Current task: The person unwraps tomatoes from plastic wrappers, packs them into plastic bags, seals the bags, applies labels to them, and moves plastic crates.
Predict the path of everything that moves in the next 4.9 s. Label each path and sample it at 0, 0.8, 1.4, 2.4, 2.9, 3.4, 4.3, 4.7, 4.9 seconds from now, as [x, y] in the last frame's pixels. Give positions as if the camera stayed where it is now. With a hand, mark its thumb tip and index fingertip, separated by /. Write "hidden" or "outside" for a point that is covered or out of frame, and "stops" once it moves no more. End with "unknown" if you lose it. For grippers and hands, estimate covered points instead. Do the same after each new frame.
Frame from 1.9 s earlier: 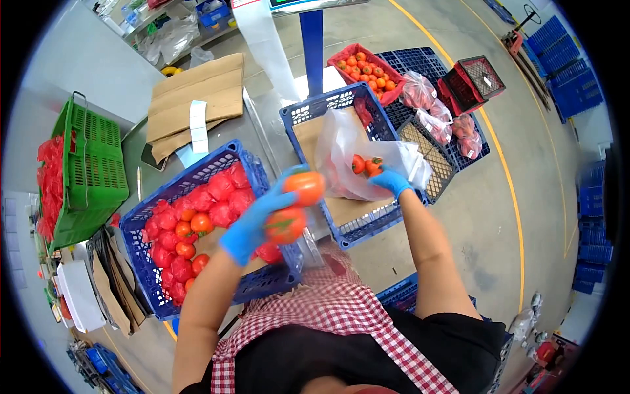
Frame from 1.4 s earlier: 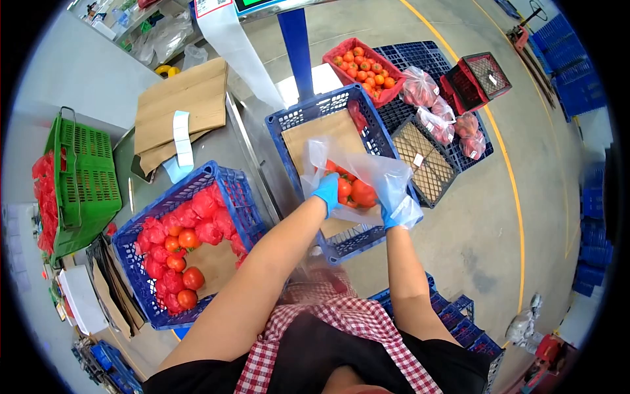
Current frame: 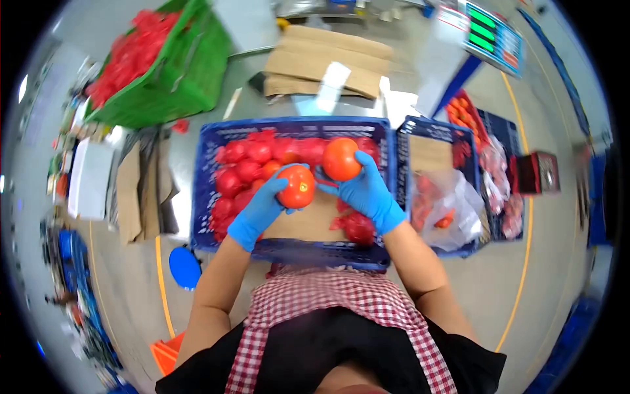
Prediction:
clear plastic bag: [446, 209] [457, 206] [443, 204] [444, 206] [444, 206] [444, 206] [464, 201] [457, 201] [445, 202]
red tomato: [295, 186] [458, 216] hidden hidden hidden hidden hidden hidden hidden
red tomato: [342, 159] [470, 222] hidden hidden hidden hidden hidden hidden hidden
pair of tomatoes: hidden [271, 209] [271, 209] [230, 224] [249, 227] [268, 230] [458, 214] [459, 201] hidden
red tomato: [273, 171] [273, 171] [273, 171] [357, 180] [417, 188] [449, 225] hidden hidden hidden
left hand: [284, 177]/[301, 167] [458, 203]/[453, 187] [439, 199]/[439, 188] [232, 204]/[242, 202] [261, 235]/[259, 234] [276, 228]/[276, 219] [466, 206]/[464, 211] [466, 209]/[465, 206] [410, 167]/[411, 160]
right hand: [359, 150]/[329, 148] [485, 226]/[467, 213] [435, 206]/[435, 204] [271, 181]/[268, 178] [429, 192]/[415, 173] [455, 218]/[449, 219] [481, 213]/[499, 200] [483, 218]/[499, 209] [475, 221]/[484, 212]

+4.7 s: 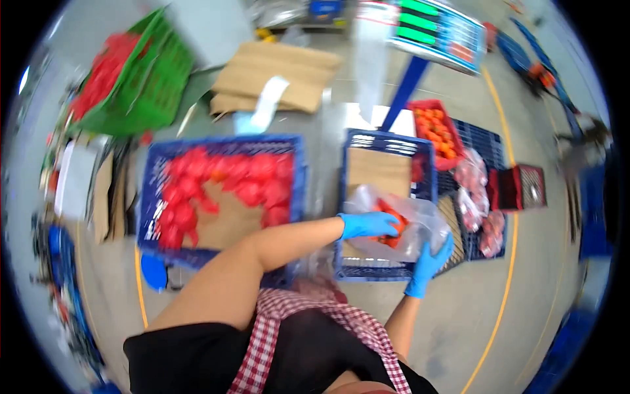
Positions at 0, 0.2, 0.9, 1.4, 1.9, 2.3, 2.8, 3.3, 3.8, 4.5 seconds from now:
bunch of red plastic wrappers: hidden hidden [207, 180] [183, 188] [199, 211] [183, 210] [186, 206] [195, 231] [176, 240] [56, 175]
bunch of red plastic wrappers: hidden hidden [230, 175] [216, 171] [248, 193] [247, 178] [236, 174] [229, 227] [224, 239] [180, 228]
left hand: [397, 234]/[401, 229] [299, 188]/[308, 180] [212, 200]/[214, 194] [189, 168]/[183, 157] [202, 197]/[203, 195] [193, 196]/[186, 176] [180, 168]/[179, 167] [216, 224]/[214, 204] [183, 227]/[189, 217] [42, 178]/[46, 174]
right hand: [429, 244]/[450, 234] [420, 246]/[434, 235] [235, 206]/[234, 192] [225, 171]/[223, 157] [229, 203]/[225, 197] [240, 175]/[249, 159] [243, 156]/[248, 147] [222, 199]/[236, 189] [219, 206]/[222, 203] [171, 199]/[176, 193]

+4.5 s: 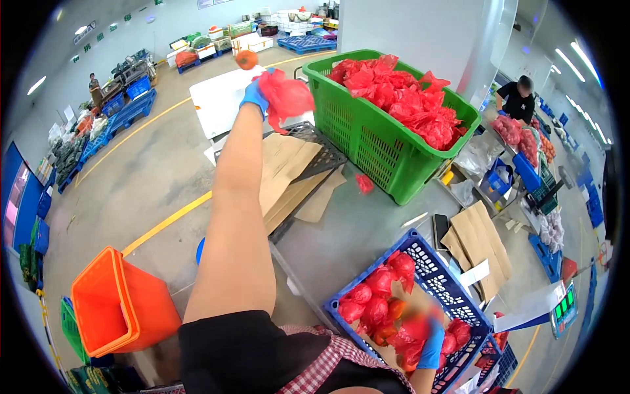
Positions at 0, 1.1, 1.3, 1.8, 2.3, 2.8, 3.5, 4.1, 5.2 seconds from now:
bunch of red plastic wrappers: [411, 337] [391, 298] [421, 309] [402, 309] [389, 254] [409, 313] [434, 115] hidden hidden
red tomato: [424, 341] [424, 341] [424, 341] [424, 341] [424, 341] [424, 341] [424, 341] [425, 334] outside
pair of tomatoes: hidden [395, 310] [395, 310] [395, 310] [395, 310] [395, 310] [395, 310] [405, 303] [458, 312]
left hand: [267, 70]/[276, 75] [377, 325]/[393, 321] [408, 338]/[422, 331] [435, 310]/[438, 300] [396, 233]/[401, 221] [431, 316]/[437, 317] [432, 100]/[430, 92] [403, 330]/[414, 307] [487, 326]/[476, 312]
right hand: [433, 317]/[430, 310] [443, 354]/[437, 354] [446, 358]/[440, 353] [460, 363]/[461, 361] [426, 366]/[426, 366] [428, 296]/[441, 289] [442, 352]/[446, 348] [426, 339]/[435, 333] outside

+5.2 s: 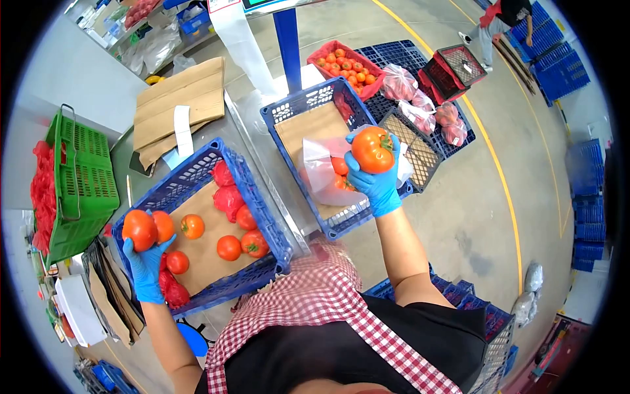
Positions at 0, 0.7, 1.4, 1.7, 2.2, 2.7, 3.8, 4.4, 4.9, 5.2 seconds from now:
clear plastic bag: [340, 172] [340, 172] [342, 158] [335, 158] [333, 163] [343, 150] [343, 150] [337, 162] stops
red tomato: [373, 150] [348, 181] hidden hidden hidden hidden hidden hidden hidden hidden
pair of tomatoes: [148, 229] [243, 176] [347, 160] hidden hidden hidden hidden hidden hidden hidden
orange-red tomato with stem: [193, 227] [193, 227] [193, 227] [193, 227] [193, 227] [194, 224] [283, 177] [346, 161] hidden hidden
red tomato: [228, 247] [228, 247] [228, 247] [228, 247] [228, 247] [228, 247] [318, 160] [359, 155] hidden hidden
left hand: [126, 238]/[140, 216] [261, 192]/[236, 155] [365, 162]/[354, 150] [345, 176]/[346, 166] [162, 227]/[157, 219] [198, 239]/[187, 217] [273, 193]/[262, 159] [322, 137]/[324, 142] [304, 162]/[307, 167] [245, 170]/[245, 154]
right hand: [394, 135]/[348, 136] [341, 185]/[346, 170] [381, 148]/[385, 121] [372, 140]/[375, 121] [346, 184]/[338, 180] [219, 261]/[198, 251] [341, 150]/[289, 150] [368, 143]/[358, 144] [326, 176]/[323, 165] [349, 165]/[350, 160]

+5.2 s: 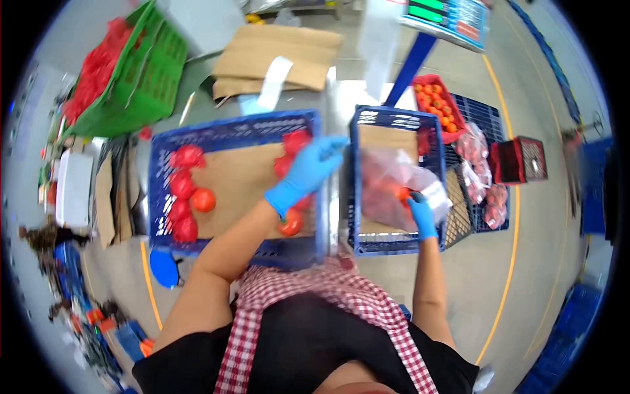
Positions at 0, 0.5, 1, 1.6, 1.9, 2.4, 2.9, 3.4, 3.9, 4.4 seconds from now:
red tomato: [203, 200] [208, 200] [222, 181] [361, 193] [401, 172] [422, 183] hidden hidden hidden hidden
red tomato: [289, 223] [287, 215] [282, 203] [397, 195] [423, 202] [426, 198] hidden hidden hidden hidden
left hand: [339, 160]/[345, 145] [209, 211]/[206, 189] [214, 185]/[231, 168] [357, 226]/[371, 154] [402, 187]/[407, 157] [428, 191]/[424, 174] [391, 183]/[391, 179] [337, 153]/[337, 135] [282, 187]/[272, 158] [274, 152]/[281, 151]
right hand: [408, 199]/[410, 194] [280, 233]/[268, 226] [284, 200]/[265, 186] [403, 224]/[404, 161] [428, 194]/[422, 189] [422, 199]/[437, 190] [435, 191]/[452, 188] [422, 195]/[427, 189] [431, 184]/[429, 176] [385, 196]/[383, 186]

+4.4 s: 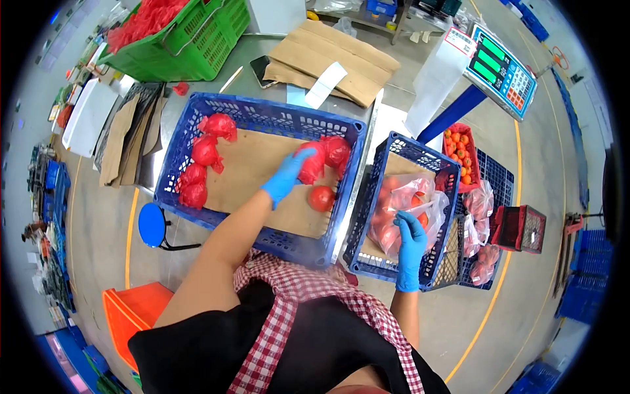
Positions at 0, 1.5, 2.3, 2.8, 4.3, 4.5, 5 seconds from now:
clear plastic bag: [406, 214] [406, 214] [404, 213] [407, 213] [435, 226] [422, 223] [411, 222]
red tomato: [310, 161] [425, 219] hidden hidden hidden hidden hidden
red plastic wrapper: [310, 164] [300, 194] [182, 43] hidden hidden hidden hidden
left hand: [313, 150]/[316, 151] [306, 166]/[313, 151] [164, 58]/[168, 40] [262, 56]/[269, 41] [434, 192]/[437, 195] [446, 229]/[448, 216] [416, 207]/[416, 215]
right hand: [401, 223]/[401, 214] [424, 228]/[428, 226] [370, 239]/[373, 234] [414, 255]/[428, 251] [469, 235]/[469, 219] [437, 233]/[436, 220] [438, 241]/[440, 247]

